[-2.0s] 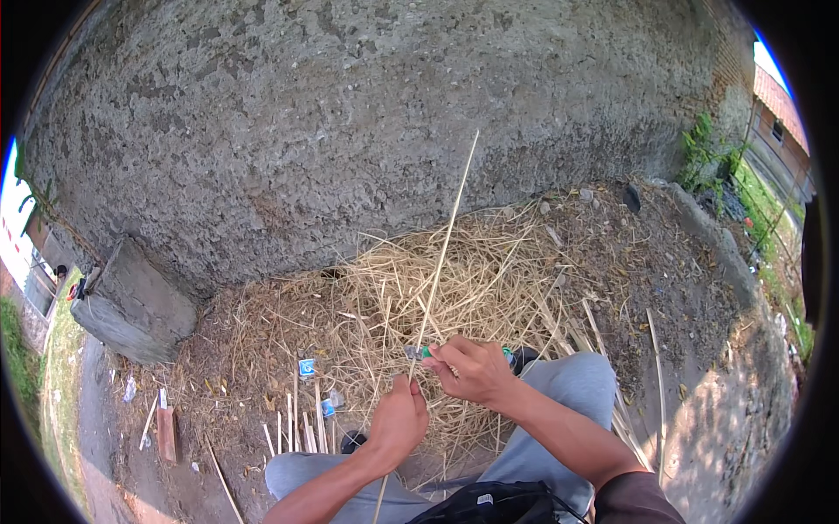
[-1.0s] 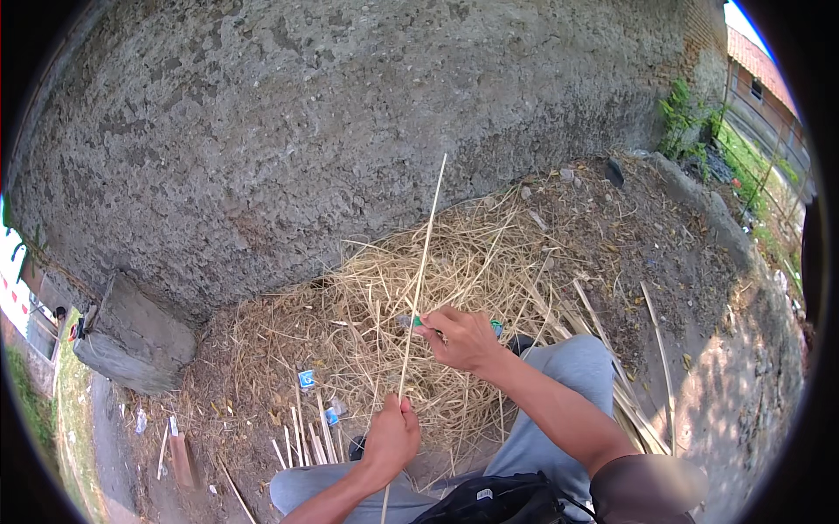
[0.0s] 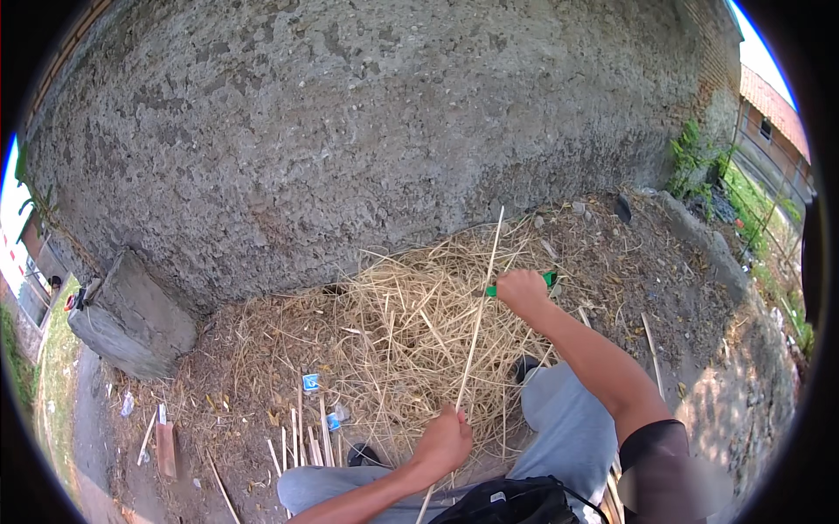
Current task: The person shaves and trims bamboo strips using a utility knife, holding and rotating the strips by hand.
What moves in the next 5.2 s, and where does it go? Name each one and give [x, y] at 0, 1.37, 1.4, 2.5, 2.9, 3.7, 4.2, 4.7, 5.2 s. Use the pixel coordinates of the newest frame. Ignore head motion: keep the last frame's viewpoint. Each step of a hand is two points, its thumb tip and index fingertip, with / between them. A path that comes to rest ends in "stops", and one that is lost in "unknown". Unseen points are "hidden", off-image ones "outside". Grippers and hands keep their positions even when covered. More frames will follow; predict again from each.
long flat bamboo strip: [468, 367] [401, 349] [406, 349] [444, 344] [438, 346] [438, 367] [443, 396] stops
green utility knife: [516, 284] [525, 268] [523, 269] [522, 282] [520, 284] [493, 333] [489, 343] [561, 317] [505, 356]
left hand: [462, 421]/[455, 418] [351, 482]/[353, 491] [351, 478]/[355, 488] [440, 350]/[437, 341] [441, 343]/[424, 338] [442, 390]/[423, 407] [445, 422]/[431, 429] [430, 439]/[420, 449] [446, 425]/[434, 430]
right hand: [510, 290]/[509, 289] [507, 269]/[516, 271] [501, 263]/[506, 268] [509, 254]/[505, 270] [507, 256]/[502, 270] [476, 337]/[480, 333] [478, 349]/[480, 350] [558, 321]/[559, 316] [493, 359]/[495, 359]

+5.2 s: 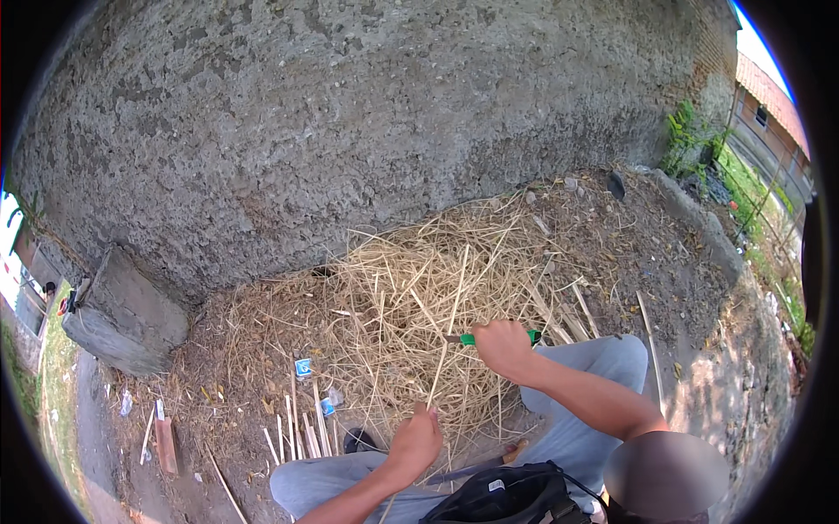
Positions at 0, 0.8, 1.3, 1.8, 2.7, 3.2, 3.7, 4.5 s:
long flat bamboo strip: [434, 386] [471, 400] [436, 389] [441, 393] [449, 398] [447, 386] [359, 347] [416, 144]
green utility knife: [496, 338] [536, 292] [497, 325] [495, 341] [535, 273] [515, 305] [496, 303] [473, 317]
left hand: [437, 411]/[425, 416] [447, 449]/[435, 455] [432, 423]/[421, 428] [438, 425]/[426, 432] [439, 428]/[436, 442] [433, 415]/[434, 435] [361, 357]/[347, 362] [445, 341]/[443, 336]
right hand: [483, 341]/[485, 341] [527, 298]/[527, 297] [488, 329]/[487, 324] [481, 342]/[486, 340] [524, 285]/[532, 279] [506, 306]/[492, 294] [474, 302]/[475, 292] [436, 311]/[441, 311]

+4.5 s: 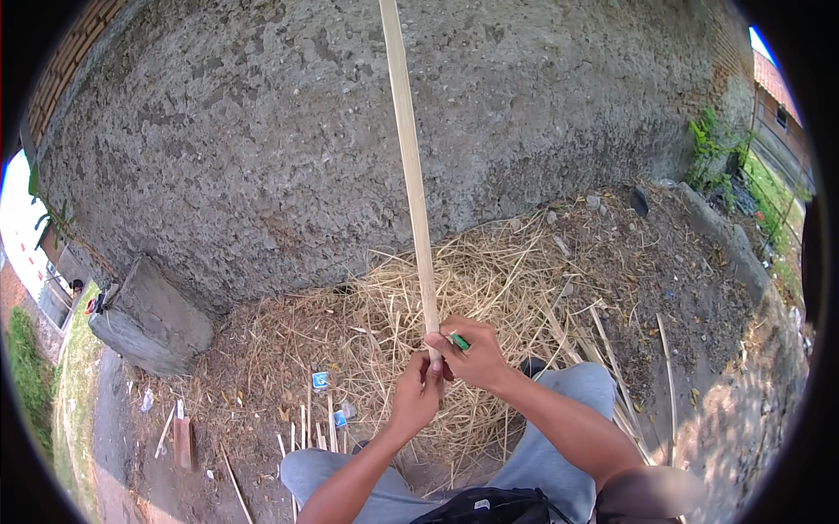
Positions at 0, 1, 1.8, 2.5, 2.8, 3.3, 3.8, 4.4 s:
long flat bamboo strip: [413, 177] [530, 260] [515, 282] [518, 293] [521, 292] stops
green utility knife: [464, 346] [518, 294] [507, 311] [496, 326] [494, 330] [497, 327] [495, 330] [499, 325]
left hand: [440, 366]/[440, 361] [389, 363]/[372, 339] [403, 359]/[390, 345] [404, 351]/[402, 345] [407, 353]/[402, 348] [406, 356]/[401, 348] [404, 360]/[402, 352] [374, 350]/[369, 340]
right hand: [427, 340]/[433, 339] [504, 259]/[503, 260] [492, 275]/[491, 285] [475, 297]/[480, 310] stops

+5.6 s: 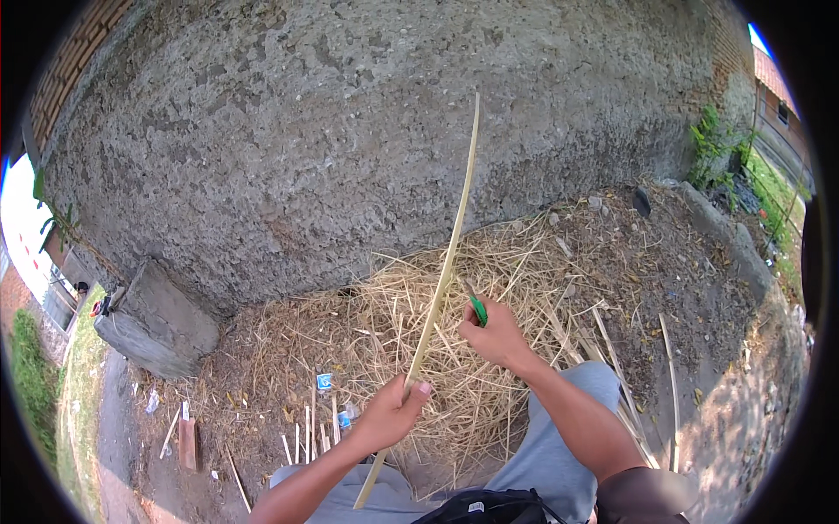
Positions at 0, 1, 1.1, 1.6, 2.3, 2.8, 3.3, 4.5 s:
long flat bamboo strip: [435, 308] [413, 334] [415, 331] [429, 316] [431, 315] [433, 318] [433, 318] [429, 305]
green utility knife: [480, 312] [443, 361] [443, 364] [442, 380] [447, 382] [456, 386] [455, 383] [444, 380]
left hand: [429, 386]/[416, 406] [408, 383]/[417, 391] [409, 387]/[416, 394] [417, 389]/[416, 398] stops
right hand: [463, 325]/[469, 322] [435, 363]/[434, 350] [433, 367]/[430, 352] [435, 383]/[436, 376] [437, 386]/[436, 378] [449, 374]/[438, 373] [447, 363]/[444, 370] [437, 385]/[440, 376]

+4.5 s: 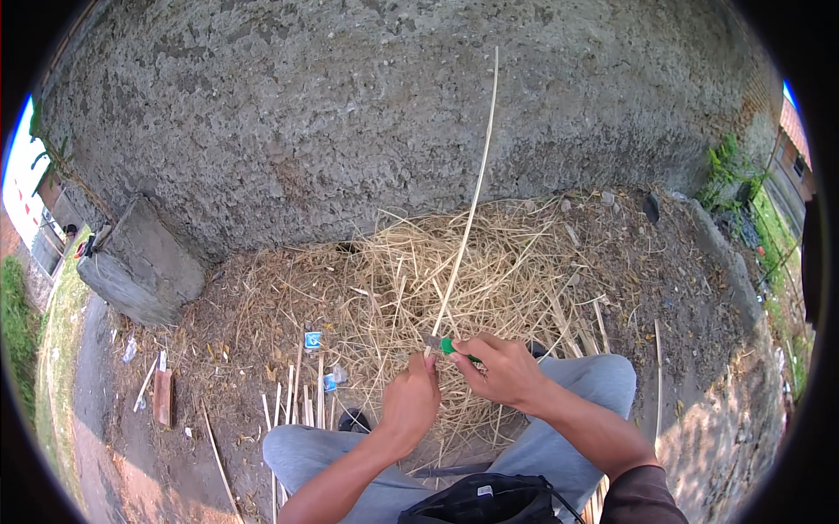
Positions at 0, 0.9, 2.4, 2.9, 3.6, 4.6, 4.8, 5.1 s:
long flat bamboo strip: [456, 269] [454, 268] [440, 369] [455, 349] [438, 328] [425, 333] [425, 332] [423, 366]
green utility knife: [467, 352] [466, 347] [564, 263] [527, 287] [510, 274] [480, 326] [476, 326] [494, 296]
left hand: [433, 361]/[424, 370] [430, 362]/[420, 368] [313, 512]/[306, 509] [309, 487]/[305, 490] [423, 331]/[393, 328] [408, 368]/[399, 387] [410, 376]/[402, 396] [402, 409]/[395, 427]
right hand: [458, 358]/[462, 348] [455, 353]/[456, 344] [555, 258]/[560, 260] [533, 253]/[525, 263] [521, 247]/[516, 257] [466, 330]/[474, 324] [463, 331]/[467, 324] [478, 302]/[482, 302]

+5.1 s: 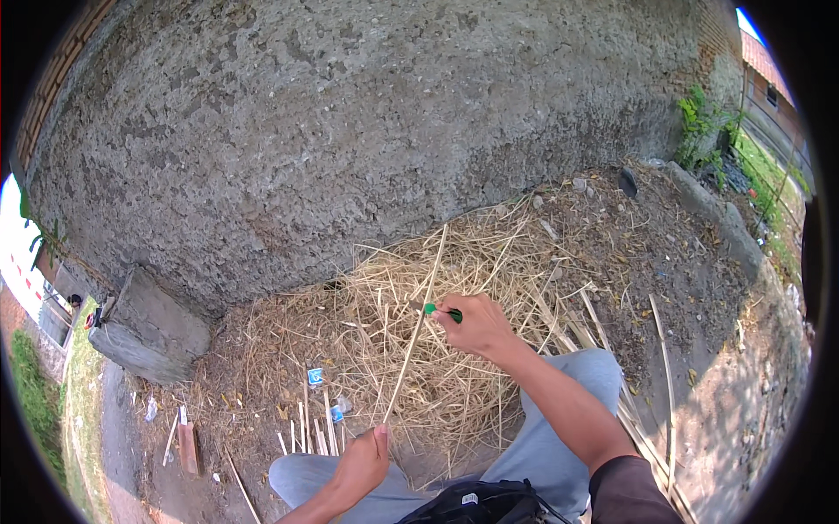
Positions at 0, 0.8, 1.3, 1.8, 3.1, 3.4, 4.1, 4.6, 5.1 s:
long flat bamboo strip: [397, 386] [383, 432] [386, 364] [384, 374] [363, 442] [374, 399] [392, 367] [397, 412] [369, 388]
green utility knife: [451, 313] [502, 320] [476, 271] [424, 367] [484, 287] [445, 360] [427, 366] [482, 282] [431, 367]
left hand: [381, 426]/[381, 444] [342, 490]/[352, 515] [360, 408]/[366, 427] [367, 389]/[370, 424] [334, 487]/[338, 513] [356, 437]/[362, 464] [376, 388]/[383, 420] [374, 454]/[378, 475] [350, 428]/[354, 450]
right hand: [435, 321]/[441, 320] [480, 314]/[490, 311] [471, 263]/[471, 267] [412, 372]/[418, 366] [475, 289]/[482, 291] [429, 342]/[434, 355] [414, 370]/[419, 363] [470, 280]/[476, 283] [422, 365]/[428, 359]

